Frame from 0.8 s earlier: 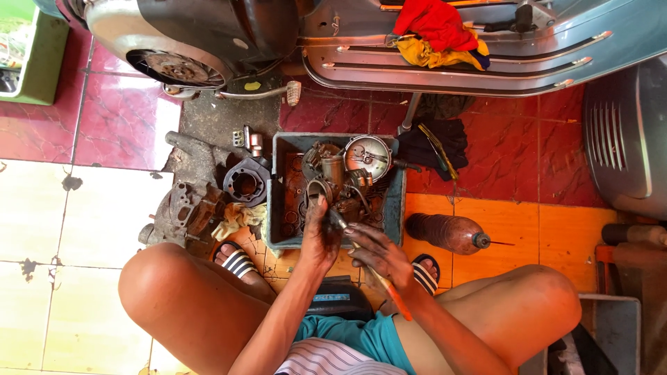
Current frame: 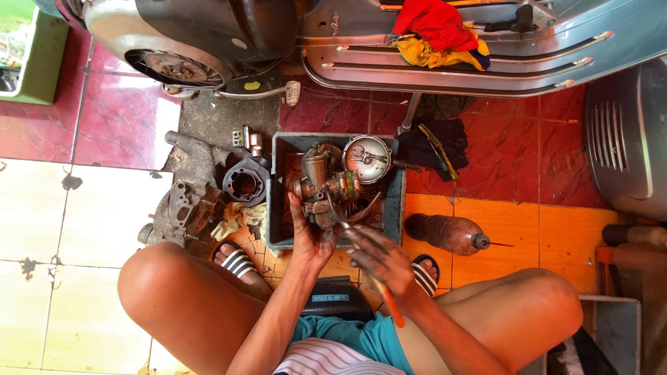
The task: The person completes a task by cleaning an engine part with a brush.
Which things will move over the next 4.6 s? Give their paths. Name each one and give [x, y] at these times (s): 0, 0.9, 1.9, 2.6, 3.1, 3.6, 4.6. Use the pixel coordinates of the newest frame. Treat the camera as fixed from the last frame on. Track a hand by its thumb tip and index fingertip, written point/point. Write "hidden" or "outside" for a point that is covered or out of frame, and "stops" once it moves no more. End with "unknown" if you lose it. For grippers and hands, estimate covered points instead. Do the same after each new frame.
metal carburetor with hose: [324, 189] [320, 188] [324, 189] [321, 188] [315, 188] [309, 186] [314, 190]
orange-handled brush: [374, 275] [378, 264] [381, 271] [381, 274] [371, 272] [371, 261] [377, 257]
left hand: [292, 200]/[326, 181] [285, 189]/[324, 180] [291, 191]/[329, 181] [282, 193]/[326, 180] [272, 196]/[318, 177] [273, 191]/[312, 178] [278, 194]/[320, 185]
right hand: [351, 262]/[351, 250] [352, 242]/[347, 236] [351, 249]/[347, 248] [355, 257]/[352, 252] [348, 269]/[342, 260] [357, 254]/[350, 249] [357, 244]/[352, 241]

